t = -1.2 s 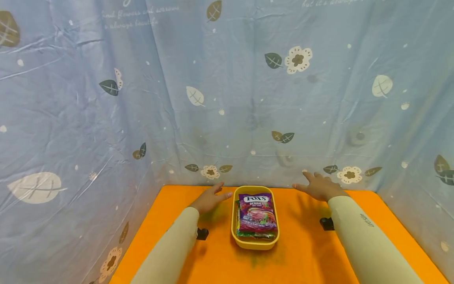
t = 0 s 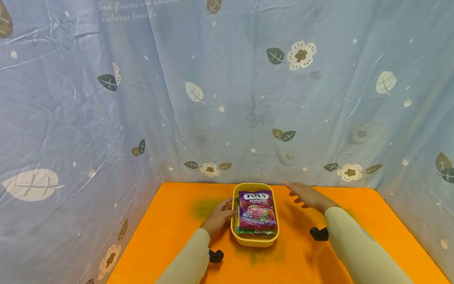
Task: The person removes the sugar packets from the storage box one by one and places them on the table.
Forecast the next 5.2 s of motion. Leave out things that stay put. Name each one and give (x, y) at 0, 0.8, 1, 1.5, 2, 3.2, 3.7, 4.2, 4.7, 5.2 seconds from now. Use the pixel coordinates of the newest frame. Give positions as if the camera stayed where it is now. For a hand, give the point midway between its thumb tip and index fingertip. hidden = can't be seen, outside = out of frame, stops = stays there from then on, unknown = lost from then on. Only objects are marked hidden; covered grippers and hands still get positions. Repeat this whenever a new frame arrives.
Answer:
purple Fox's Berries candy packet: (257, 211) (257, 211) (257, 211) (254, 211) (253, 212) (253, 207) (260, 202) (267, 197) (277, 193) (287, 193)
right hand: (288, 186) (273, 190) (271, 188) (261, 192) (258, 204) (263, 199) (269, 193) (277, 190) (288, 186) (298, 185)

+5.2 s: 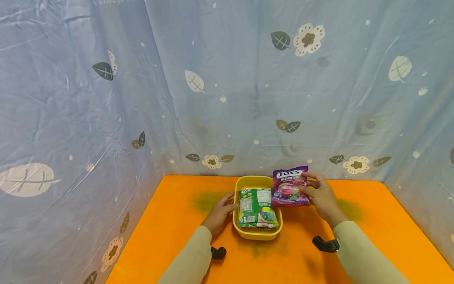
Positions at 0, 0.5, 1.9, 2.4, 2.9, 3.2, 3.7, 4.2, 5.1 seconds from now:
purple Fox's Berries candy packet: (291, 187) (299, 192) (295, 200) stops
right hand: (303, 179) (312, 183) (312, 199) (314, 199) (320, 201) (325, 201) (325, 201) (324, 197) (301, 190)

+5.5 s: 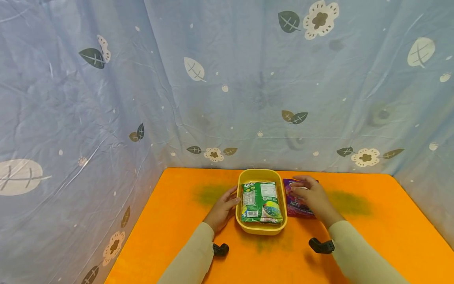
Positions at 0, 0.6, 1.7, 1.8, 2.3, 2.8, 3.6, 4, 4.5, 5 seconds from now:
right hand: (294, 182) (279, 182) (266, 187) (267, 187) (269, 187) (267, 188) (268, 188) (269, 188) stops

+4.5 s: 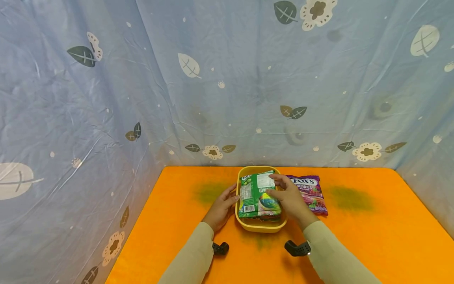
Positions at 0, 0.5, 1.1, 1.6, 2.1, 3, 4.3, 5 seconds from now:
green candy packet: (258, 195) (259, 194) (260, 193) (270, 189) (282, 188) (314, 185) (342, 190) (347, 196)
right hand: (270, 184) (271, 183) (273, 182) (283, 178) (296, 178) (330, 175) (356, 180) (360, 185)

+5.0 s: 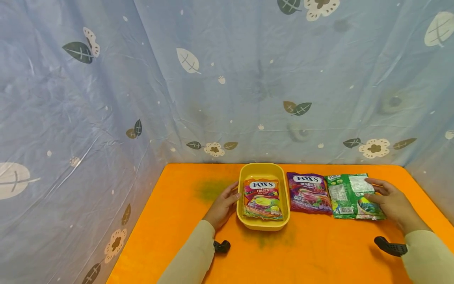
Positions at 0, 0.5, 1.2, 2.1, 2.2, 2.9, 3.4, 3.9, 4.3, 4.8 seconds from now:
right hand: (367, 184) (375, 188) (380, 186) (347, 181) (343, 181) (308, 177) (289, 176) (274, 181) (270, 184) (266, 187)

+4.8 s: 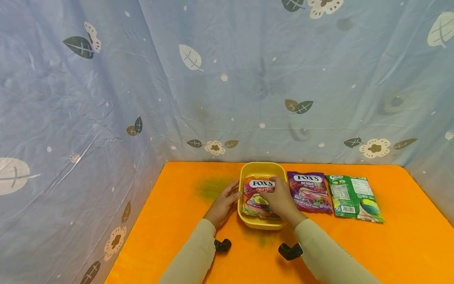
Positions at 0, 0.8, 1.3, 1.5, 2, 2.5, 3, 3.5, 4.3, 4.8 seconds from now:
orange-red Fox's Fruits candy packet: (262, 198) (260, 196) (260, 197) (261, 197) (261, 198) (261, 198) (261, 199) (261, 195) (268, 189) (277, 190)
right hand: (267, 186) (265, 187) (266, 187) (266, 186) (266, 188) (266, 190) (267, 189) (268, 184) (279, 178) (291, 178)

